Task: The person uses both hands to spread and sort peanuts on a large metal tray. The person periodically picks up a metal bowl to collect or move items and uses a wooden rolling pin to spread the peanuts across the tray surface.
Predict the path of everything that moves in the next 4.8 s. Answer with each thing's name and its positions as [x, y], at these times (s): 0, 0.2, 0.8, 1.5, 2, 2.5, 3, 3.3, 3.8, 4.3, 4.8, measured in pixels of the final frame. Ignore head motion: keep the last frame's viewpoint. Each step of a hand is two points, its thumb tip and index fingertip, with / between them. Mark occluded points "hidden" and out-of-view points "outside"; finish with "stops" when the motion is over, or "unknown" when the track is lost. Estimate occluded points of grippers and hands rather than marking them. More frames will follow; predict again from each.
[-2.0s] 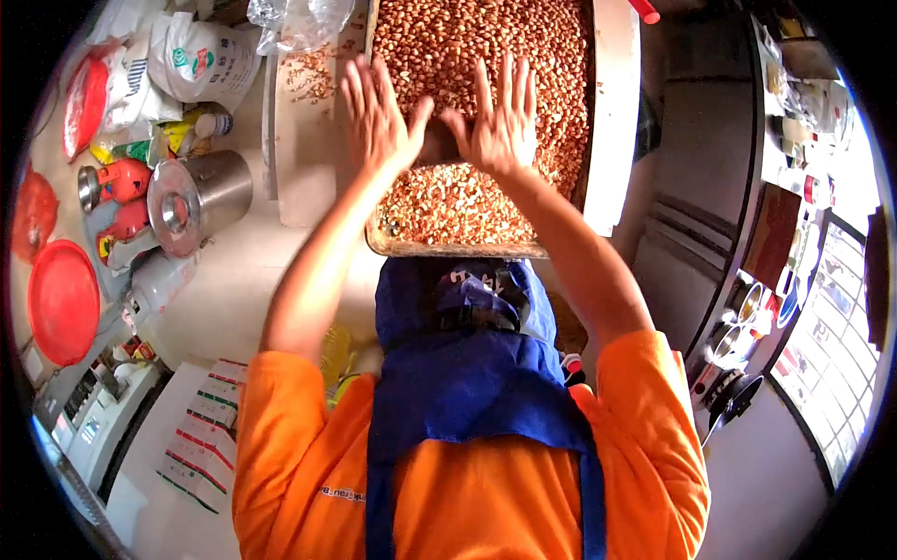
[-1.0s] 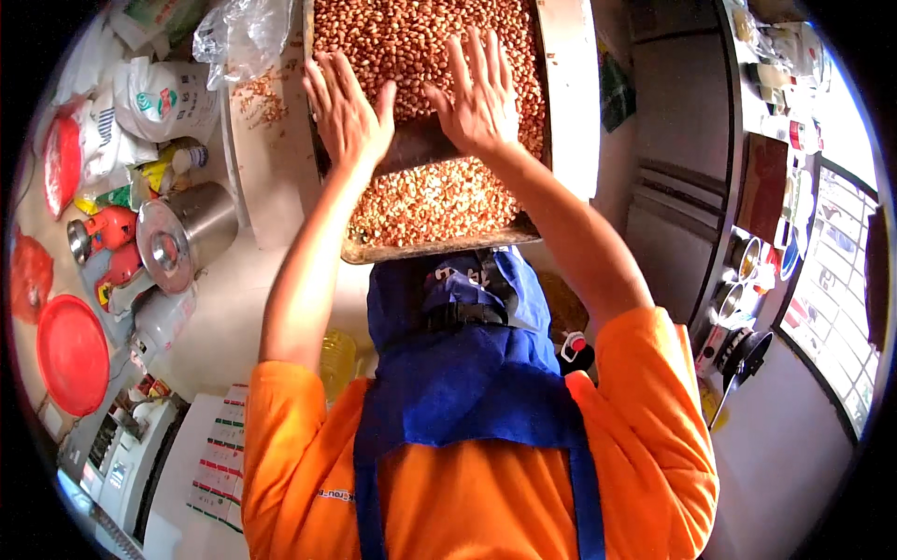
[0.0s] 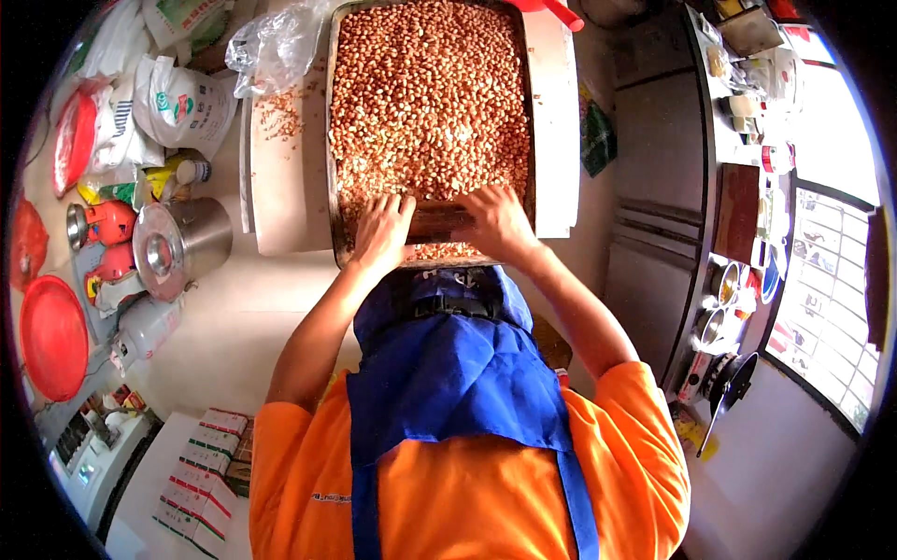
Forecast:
wooden rolling pin: [439, 223] [450, 215] [437, 157] [444, 199] [443, 211] [464, 179] [453, 200] [452, 200] [454, 161] [466, 167] [461, 163]
left hand: [408, 241]/[411, 195] [422, 239]/[425, 188] [431, 128]/[379, 85] [443, 195]/[403, 144] [446, 227]/[409, 176] [467, 199]/[436, 139] [448, 221]/[427, 167] [424, 225]/[432, 176] [453, 132]/[412, 80] [440, 181]/[448, 146] [438, 170]/[449, 146]
right hand: [462, 227]/[462, 186] [485, 228]/[478, 186] [441, 134]/[471, 83] [448, 198]/[477, 143] [454, 223]/[470, 178] [469, 190]/[491, 135] [467, 218]/[483, 169] [490, 207]/[485, 175] [456, 129]/[485, 80] [472, 228]/[472, 196] [429, 249]/[403, 218]

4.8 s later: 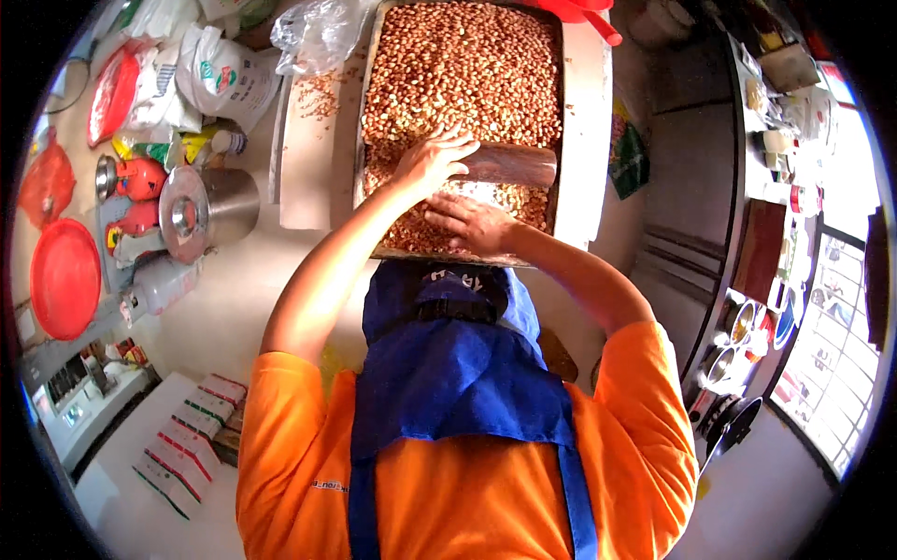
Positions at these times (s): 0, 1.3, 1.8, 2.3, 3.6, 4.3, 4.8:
wooden rolling pin: [493, 164] [480, 201] [466, 210] [451, 144] [459, 169] [476, 181] [461, 199]
left hand: [469, 167]/[483, 145] [483, 111]/[476, 80] [451, 155]/[466, 145] [454, 105]/[414, 58] [459, 163]/[422, 115] [475, 184]/[441, 127] [428, 185]/[418, 148]
right hand: [449, 243]/[428, 209] [505, 214]/[493, 174] [490, 219]/[482, 184] [453, 117]/[492, 71] [462, 168]/[488, 125] [478, 184]/[518, 138] [479, 222]/[494, 179]

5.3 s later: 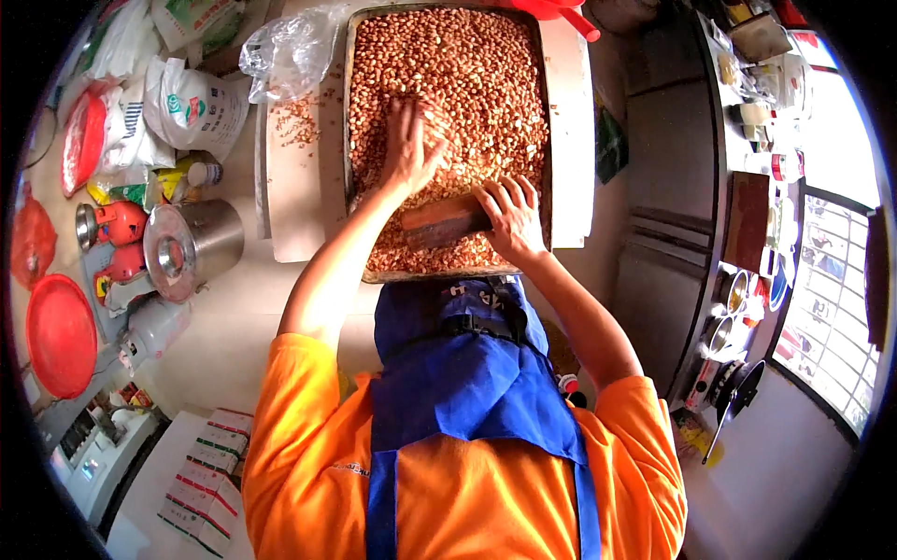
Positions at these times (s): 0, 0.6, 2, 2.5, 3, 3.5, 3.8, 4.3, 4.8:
wooden rolling pin: [457, 217] [433, 194] [410, 163] [427, 214] [413, 166] [440, 223] [439, 223] [461, 218] [449, 163]
left hand: [445, 140]/[420, 100] [430, 196]/[408, 146] [413, 130]/[368, 83] [399, 242]/[395, 190] [408, 116]/[359, 77] [422, 246]/[411, 203] [420, 244]/[413, 200] [434, 244]/[435, 194] [435, 121]/[381, 90]
right hand: [489, 221]/[477, 185] [438, 211]/[462, 158] [417, 141]/[450, 94] [458, 230]/[451, 188] [428, 122]/[454, 77] [514, 160]/[529, 127] [479, 146]/[494, 118] [489, 228]/[482, 189] [448, 137]/[476, 81]

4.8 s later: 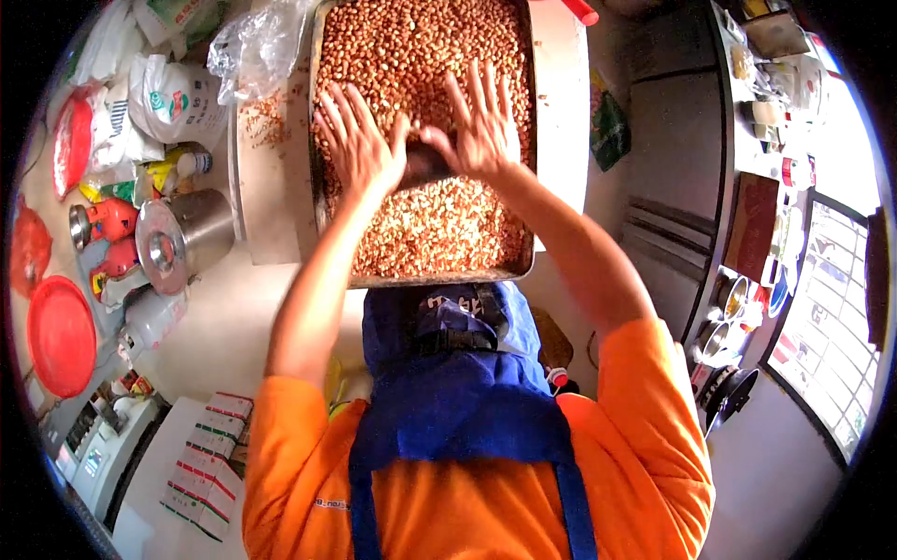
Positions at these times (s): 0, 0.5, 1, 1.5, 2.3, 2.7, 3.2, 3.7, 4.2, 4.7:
wooden rolling pin: [423, 162] [431, 194] [425, 168] [429, 200] [448, 160] [440, 194] [386, 167] [408, 191] [403, 161] [404, 167]
left hand: [408, 117]/[349, 84] [416, 220]/[392, 172] [412, 141]/[355, 101] [420, 221]/[391, 170] [444, 133]/[389, 87] [414, 219]/[408, 169] [378, 133]/[323, 91] [402, 212]/[360, 156] [396, 167]/[369, 108] [399, 183]/[388, 133]
right hand: [421, 134]/[455, 70] [461, 208]/[460, 160] [423, 147]/[465, 88] [456, 209]/[451, 166] [446, 155]/[479, 94] [469, 209]/[467, 162] [381, 146]/[419, 83] [431, 219]/[451, 172] [413, 238]/[406, 190] [394, 272]/[377, 246]

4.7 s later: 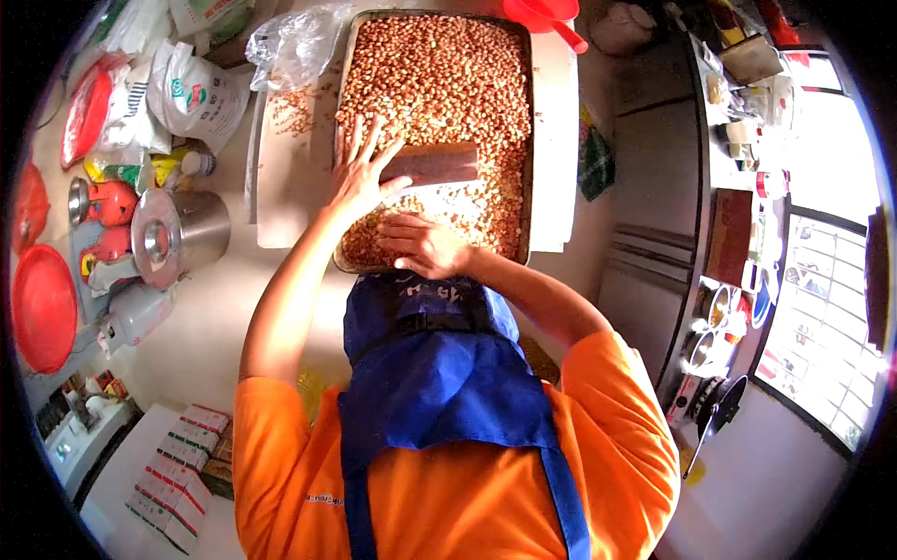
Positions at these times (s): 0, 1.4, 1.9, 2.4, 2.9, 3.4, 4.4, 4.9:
wooden rolling pin: [418, 165] [424, 206] [438, 188] [439, 155] [452, 204] [442, 155] [448, 161] [462, 207]
left hand: [411, 180]/[407, 133] [395, 228]/[406, 183] [427, 212]/[414, 160] [440, 140]/[401, 94] [429, 228]/[425, 176] [441, 122]/[396, 77] [449, 131]/[415, 81] [434, 226]/[433, 184]
right hand: [399, 262]/[385, 237] [440, 196]/[443, 154] [455, 205]/[478, 158] [444, 147]/[477, 104] [474, 219]/[480, 174] [450, 124]/[480, 84] [453, 135]/[486, 93] [489, 130]/[515, 94]

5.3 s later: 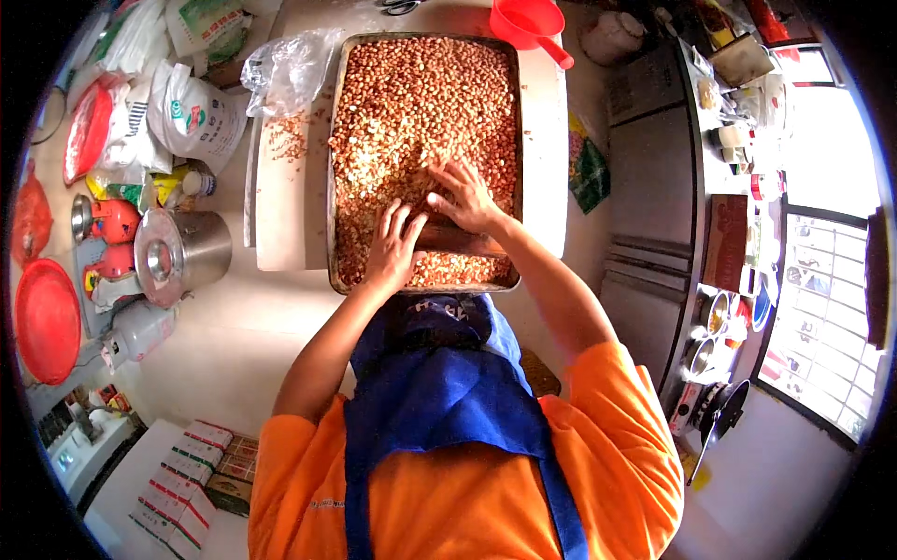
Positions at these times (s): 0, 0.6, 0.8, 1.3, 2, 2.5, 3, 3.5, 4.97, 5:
wooden rolling pin: [450, 237] [431, 215] [429, 178] [430, 200] [425, 165] [453, 218] [447, 224] [462, 198] [448, 190] [451, 192]
left hand: [421, 250]/[424, 211] [424, 236]/[398, 181] [424, 149]/[383, 106] [417, 224]/[405, 174] [423, 129]/[378, 90] [431, 241]/[421, 202] [424, 245]/[421, 203] [455, 216]/[426, 166] [448, 163]/[407, 119] [454, 186]/[414, 139]
right hand: [429, 201]/[438, 162] [447, 228]/[467, 178] [427, 149]/[465, 103] [458, 212]/[458, 168] [431, 128]/[457, 87] [497, 169]/[499, 132] [465, 220]/[464, 180] [470, 210]/[492, 158] [455, 166]/[478, 121] [457, 189]/[478, 142]

